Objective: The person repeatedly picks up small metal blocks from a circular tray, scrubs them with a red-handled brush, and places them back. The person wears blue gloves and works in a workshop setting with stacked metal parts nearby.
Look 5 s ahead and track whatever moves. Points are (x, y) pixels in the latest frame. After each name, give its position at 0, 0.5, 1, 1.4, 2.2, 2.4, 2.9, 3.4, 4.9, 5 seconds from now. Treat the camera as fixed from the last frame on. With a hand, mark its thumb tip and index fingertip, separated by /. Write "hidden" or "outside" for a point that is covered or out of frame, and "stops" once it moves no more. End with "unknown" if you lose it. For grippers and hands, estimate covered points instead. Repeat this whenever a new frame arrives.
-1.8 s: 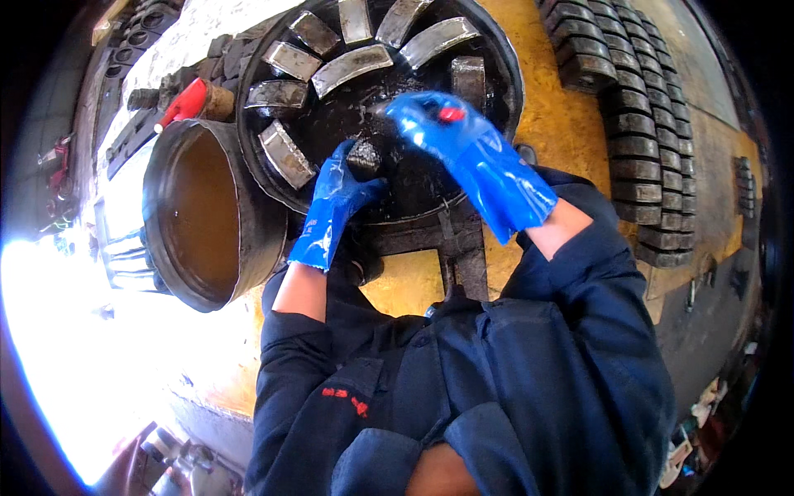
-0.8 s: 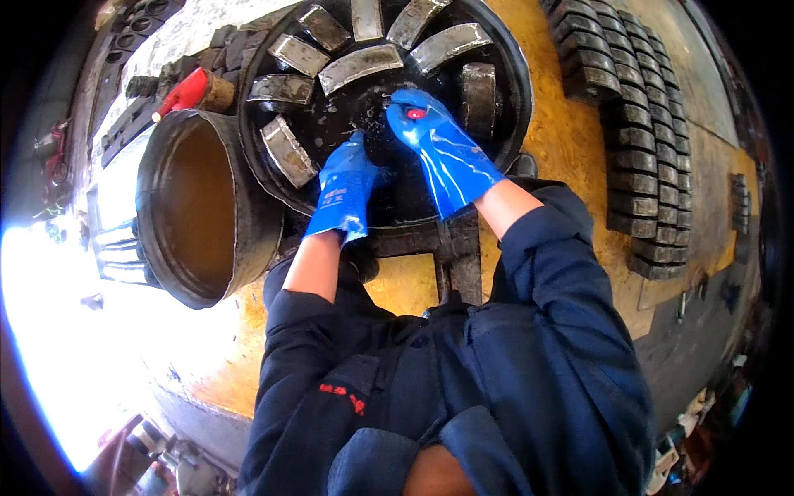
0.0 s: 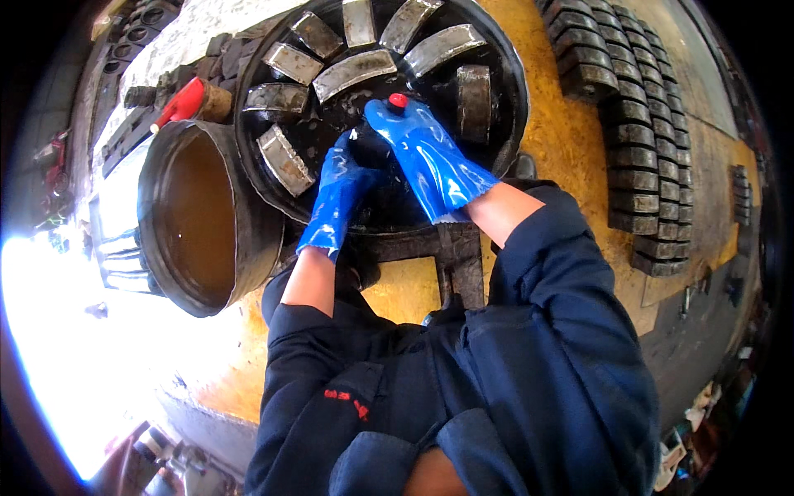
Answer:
red-handled brush: (396, 107) (433, 102) (422, 87) (400, 101) (383, 109) (381, 121) (411, 84) (386, 95) (366, 114) (366, 116)
curved metal block: (370, 146) (369, 147) (357, 150) (351, 152) (352, 152) (353, 151) (354, 154) (350, 158) stops
left hand: (389, 172)/(363, 136) (368, 194)/(348, 161) (359, 195)/(340, 163) (359, 195)/(342, 164) (356, 196)/(337, 166) (359, 193)/(340, 163) (361, 195)/(341, 163) (361, 196)/(343, 163) (361, 196)/(343, 172) (362, 196)/(344, 171)
right hand: (370, 110)/(378, 123) (404, 109)/(409, 118) (393, 102)/(398, 113) (383, 114)/(388, 114) (383, 107)/(391, 100) (389, 115)/(395, 104) (393, 96)/(402, 98) (386, 104)/(398, 95) (359, 128)/(364, 121) (362, 124)/(368, 116)

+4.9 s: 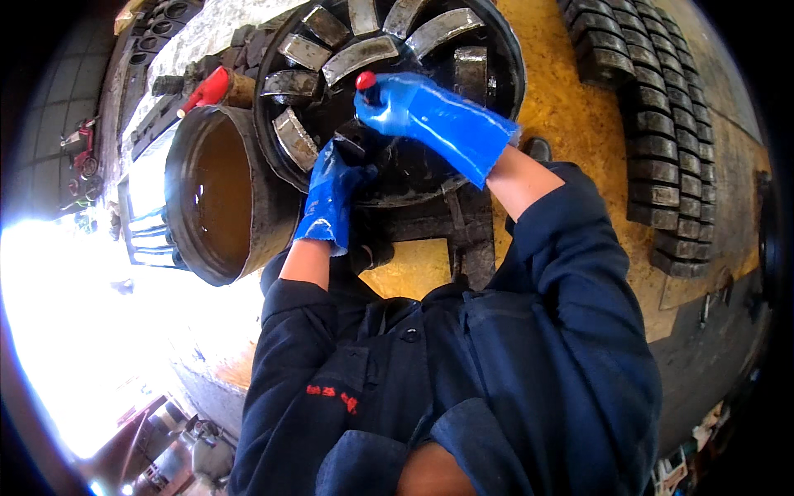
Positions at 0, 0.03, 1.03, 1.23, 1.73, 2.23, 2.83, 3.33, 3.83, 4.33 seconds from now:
red-handled brush: (370, 94) (370, 96) (391, 66) (398, 64) (375, 74) (407, 53) (394, 68) (388, 63) (382, 54) (364, 58)
curved metal block: (357, 140) (358, 140) (367, 135) (370, 129) (362, 134) (374, 128) (366, 133) (364, 134) (350, 133) (346, 134)
right hand: (362, 107)/(369, 101) (365, 103)/(373, 97) (383, 77)/(398, 78) (392, 73)/(402, 73) (365, 90)/(381, 90) (405, 73)/(420, 72) (384, 83)/(398, 85) (387, 80)/(397, 77) (373, 91)/(373, 95) (382, 98)/(382, 91)

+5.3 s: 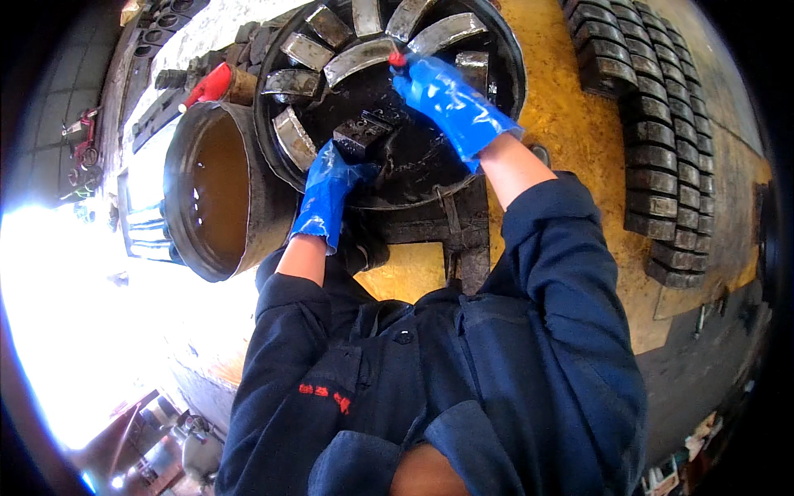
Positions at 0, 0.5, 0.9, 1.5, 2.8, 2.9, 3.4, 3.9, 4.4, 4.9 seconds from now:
red-handled brush: (401, 68) (412, 68) (424, 64) (446, 58) stops
curved metal block: (362, 134) (364, 132) (364, 132) (379, 149) (370, 131) (360, 128) (395, 158) (415, 173) (399, 187) (403, 188)
left hand: (372, 171)/(354, 146) (375, 170)/(357, 145) (380, 165)/(370, 140) (380, 130)/(388, 135) (363, 132)/(368, 124) (360, 126)/(365, 120) (342, 123)/(361, 115) (352, 138)/(372, 115) (317, 176)/(335, 140) (308, 177)/(331, 142)
right hand: (393, 80)/(399, 73) (395, 75)/(406, 71) (430, 25)/(432, 21) (394, 163)/(402, 150) (379, 153)/(367, 144) (364, 143)/(357, 136) (377, 140)/(408, 122) (391, 147)/(426, 116) (382, 155)/(415, 118) (386, 157)/(420, 118)

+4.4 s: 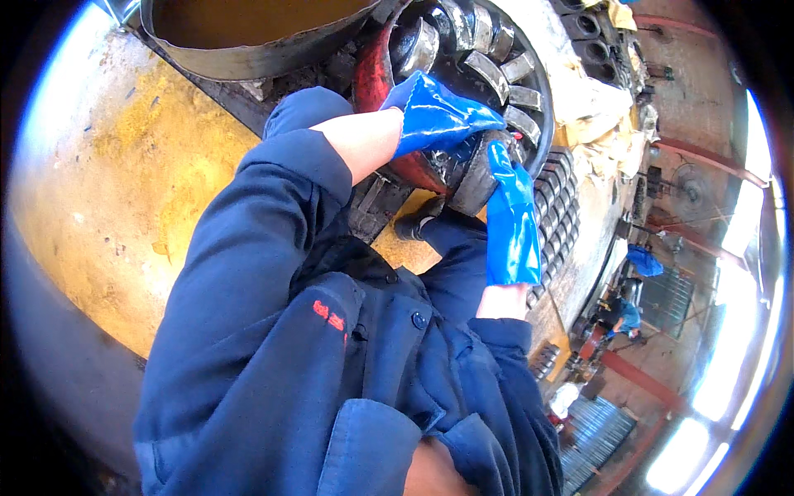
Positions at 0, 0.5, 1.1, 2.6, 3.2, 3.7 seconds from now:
curved metal block: (479, 174) (485, 178) (480, 177) (473, 169) (471, 170) (462, 146)
left hand: (493, 124)/(507, 122) (496, 121)/(511, 123) (491, 120)/(505, 120) (503, 119)/(507, 135) (495, 119)/(501, 134) (476, 112)/(482, 126)
right hand: (490, 149)/(499, 148) (489, 152)/(500, 151) (488, 148)/(500, 147) (483, 144)/(487, 141) (476, 148)/(484, 144) (503, 132)/(488, 149)

